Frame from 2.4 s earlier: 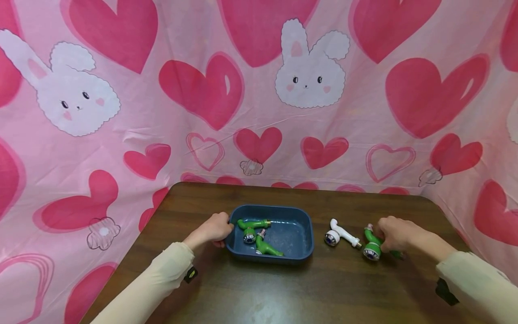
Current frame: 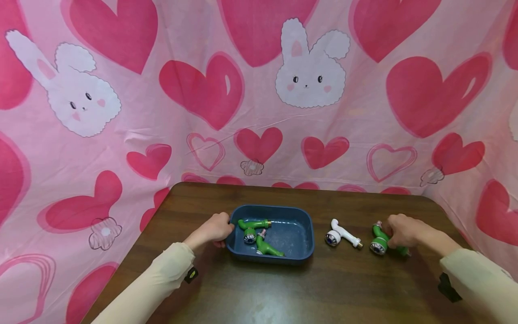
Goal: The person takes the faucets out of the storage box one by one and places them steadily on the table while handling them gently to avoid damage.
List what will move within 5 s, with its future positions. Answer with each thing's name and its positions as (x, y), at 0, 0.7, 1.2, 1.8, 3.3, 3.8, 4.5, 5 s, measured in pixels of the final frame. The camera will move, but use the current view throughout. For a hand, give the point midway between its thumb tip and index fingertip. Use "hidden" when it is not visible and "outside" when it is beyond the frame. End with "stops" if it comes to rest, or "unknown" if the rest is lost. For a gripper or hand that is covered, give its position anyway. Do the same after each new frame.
right hand: (395, 244) (394, 245) (394, 245) (395, 245) (391, 238) (387, 234) (382, 231) (378, 228)

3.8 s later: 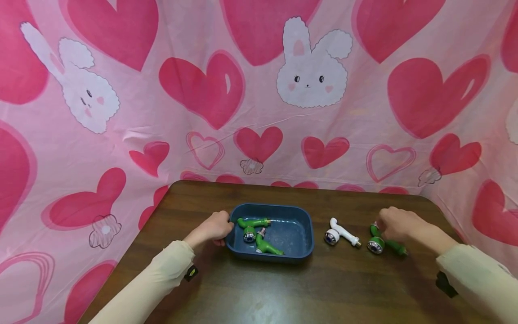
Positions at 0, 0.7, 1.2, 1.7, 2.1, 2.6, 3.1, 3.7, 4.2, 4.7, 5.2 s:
right hand: (385, 234) (381, 230) (376, 228) (368, 224) (363, 220) (355, 218) (345, 213) (336, 209) (329, 207) (325, 206) (322, 207)

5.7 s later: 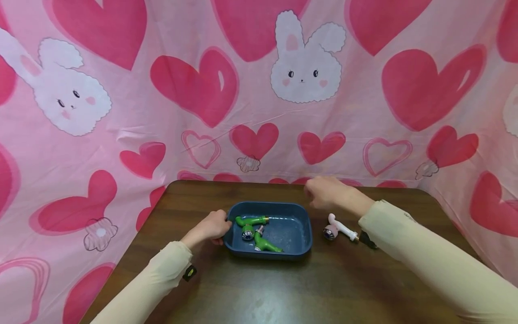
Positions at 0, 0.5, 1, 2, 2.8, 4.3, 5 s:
right hand: (312, 204) (306, 205) (301, 204) (291, 205) (282, 208) (271, 213) (267, 216)

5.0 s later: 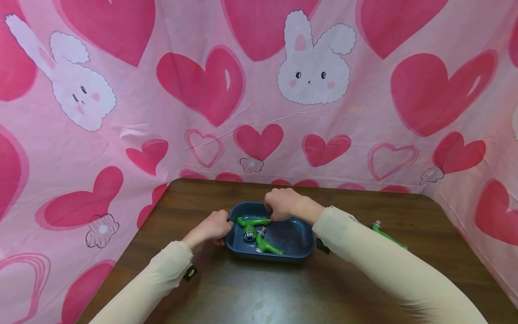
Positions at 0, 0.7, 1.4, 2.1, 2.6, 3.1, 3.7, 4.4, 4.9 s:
right hand: (270, 217) (264, 219) (262, 219) (258, 221) (257, 223) (255, 224) stops

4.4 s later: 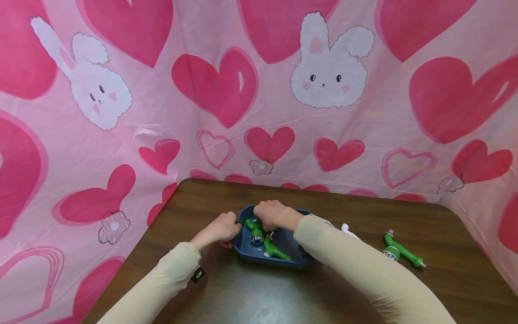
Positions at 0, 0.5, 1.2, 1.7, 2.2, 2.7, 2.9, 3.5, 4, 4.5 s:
green faucet with chrome knob: (257, 229) (257, 229) (257, 227) (259, 227) (260, 228) (261, 229) (262, 228) (267, 228) (270, 229) (273, 229)
right hand: (261, 228) (261, 228) (262, 228) (263, 228) (267, 227) (268, 229) (269, 229) (273, 231) (277, 231) (280, 232)

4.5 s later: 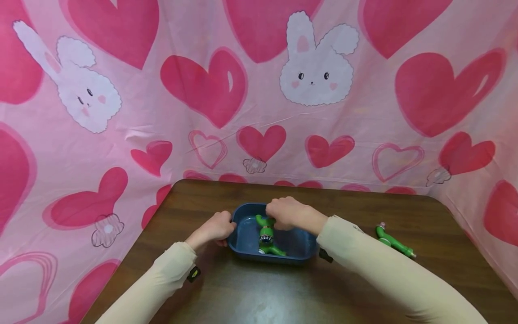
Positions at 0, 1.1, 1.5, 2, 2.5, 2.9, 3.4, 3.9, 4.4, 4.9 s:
green faucet with chrome knob: (267, 226) (273, 225) (275, 226) (279, 225) (283, 226) (286, 224) (293, 224) (300, 223) (307, 223) (311, 226)
right hand: (274, 229) (282, 228) (285, 228) (288, 229) (292, 230) (295, 228) (303, 229) (310, 230) (317, 231) (320, 234)

